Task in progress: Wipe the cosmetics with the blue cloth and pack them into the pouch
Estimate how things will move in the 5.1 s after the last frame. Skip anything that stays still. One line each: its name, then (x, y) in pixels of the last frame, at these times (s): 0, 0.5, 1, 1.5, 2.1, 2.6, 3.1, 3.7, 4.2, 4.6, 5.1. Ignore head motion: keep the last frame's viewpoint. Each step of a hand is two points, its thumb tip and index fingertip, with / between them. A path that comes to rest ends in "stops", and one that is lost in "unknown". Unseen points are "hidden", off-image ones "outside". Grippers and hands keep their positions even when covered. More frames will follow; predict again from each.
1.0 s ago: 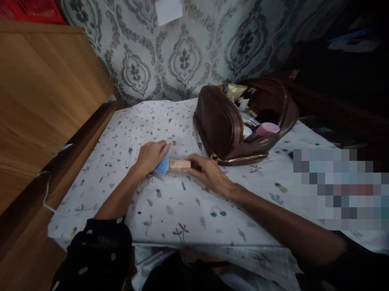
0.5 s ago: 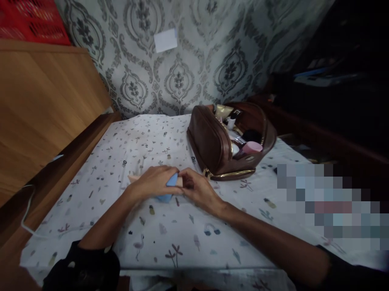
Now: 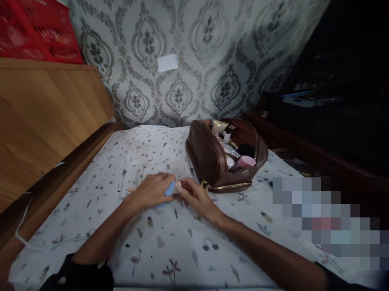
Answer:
blue cloth: (170, 190) (154, 197) (164, 185) (163, 187) (161, 186) (154, 173) (160, 183) (155, 167) (164, 184) (161, 191) (162, 190)
peach cosmetic tube: (158, 188) (166, 188) (171, 195) (185, 196) (189, 199) (188, 196) (190, 199) (188, 199) (191, 202) stops
left hand: (175, 195)/(172, 187) (169, 203)/(166, 190) (175, 171)/(165, 178) (169, 168)/(174, 163) (168, 170)/(168, 172) (155, 158)/(153, 155) (169, 179)/(173, 171) (156, 160)/(154, 153) (170, 181)/(174, 174) (172, 176)/(169, 182) (172, 174)/(171, 179)
right hand: (176, 187)/(176, 186) (179, 187)/(177, 176) (178, 187)/(168, 185) (181, 176)/(175, 196) (178, 186)/(180, 195) (176, 188)/(185, 195) (176, 190)/(181, 196) (175, 193)/(185, 198) stops

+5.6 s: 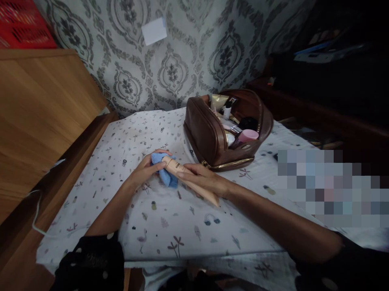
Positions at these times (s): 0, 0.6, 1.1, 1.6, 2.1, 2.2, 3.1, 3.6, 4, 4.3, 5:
blue cloth: (164, 171) (165, 170) (164, 170) (162, 171) (162, 171) (160, 169) (159, 168) (159, 165) (155, 160) (157, 163) (170, 163)
peach cosmetic tube: (190, 180) (190, 179) (190, 180) (193, 180) (192, 189) (188, 187) (188, 185) (186, 191) (177, 179) (180, 181) (185, 172)
left hand: (168, 162)/(171, 156) (168, 162)/(172, 151) (166, 156)/(169, 159) (167, 159)/(169, 157) (168, 161)/(170, 156) (166, 162)/(169, 154) (165, 161)/(167, 154) (164, 160)/(166, 154) (166, 151)/(159, 149) (168, 146)/(159, 149) (169, 144)/(182, 161)
right hand: (175, 173)/(181, 179) (175, 171)/(181, 177) (175, 181)/(181, 177) (179, 172)/(175, 171) (178, 184)/(176, 171) (180, 179)/(176, 171) (176, 184)/(174, 174) (181, 180)/(172, 182) (172, 191)/(172, 175) (185, 185)/(173, 181) (188, 173)/(175, 174)

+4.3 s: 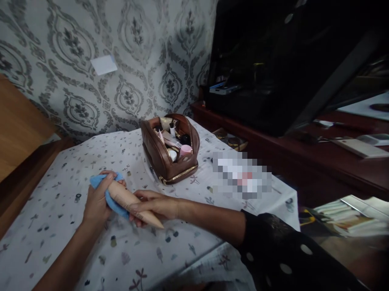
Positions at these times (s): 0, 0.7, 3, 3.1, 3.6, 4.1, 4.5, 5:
blue cloth: (108, 191) (123, 187) hidden hidden (127, 140) (135, 136) (140, 135) (153, 140)
peach cosmetic tube: (132, 204) (137, 193) (133, 201) (143, 197) (162, 178) (178, 160) (201, 136) (199, 118)
left hand: (117, 172)/(111, 176) (118, 169)/(137, 182) unknown
right hand: (132, 208)/(129, 205) (134, 195)/(128, 198) (152, 227)/(149, 209) (161, 224)/(158, 208) (180, 211)/(173, 197) (201, 179)/(188, 181) (219, 149)/(210, 159) (209, 124)/(206, 134)

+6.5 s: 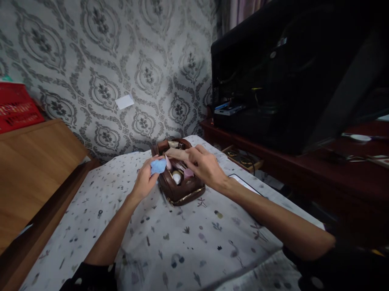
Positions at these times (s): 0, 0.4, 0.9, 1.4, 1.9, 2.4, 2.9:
blue cloth: (159, 167) (158, 166) (159, 167) (159, 166) (158, 139) (165, 140) (162, 138)
peach cosmetic tube: (179, 155) (182, 138) (174, 150) (177, 158) (174, 156) stops
left hand: (159, 168)/(163, 159) (159, 168)/(162, 158) (159, 169)/(164, 159) (159, 169)/(164, 158) (158, 143)/(159, 142) (165, 146)/(166, 145) (162, 143)/(163, 141)
right hand: (187, 159)/(185, 156) (184, 125)/(185, 110) (161, 130)/(162, 128) (160, 142)/(162, 141) (171, 150)/(170, 148) (171, 158)/(170, 152) (175, 158)/(172, 155)

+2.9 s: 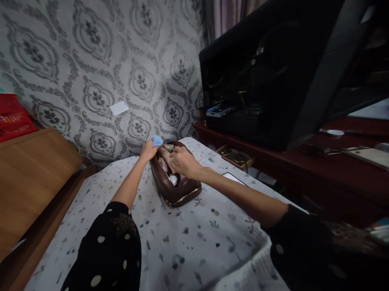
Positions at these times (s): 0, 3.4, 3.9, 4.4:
right hand: (171, 160)/(168, 158) (172, 146)/(171, 144) stops

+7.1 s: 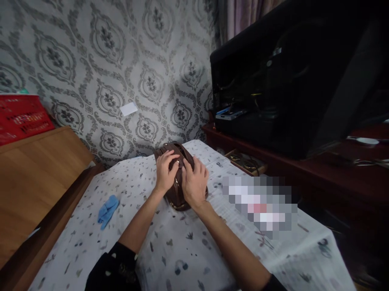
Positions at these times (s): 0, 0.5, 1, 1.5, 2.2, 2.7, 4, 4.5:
left hand: (177, 161)/(180, 157) (157, 145)/(158, 147) (164, 148)/(159, 151) (161, 148)/(160, 148) (173, 141)/(171, 142) (172, 137)/(170, 137) (159, 144)/(159, 145) (170, 139)/(168, 140)

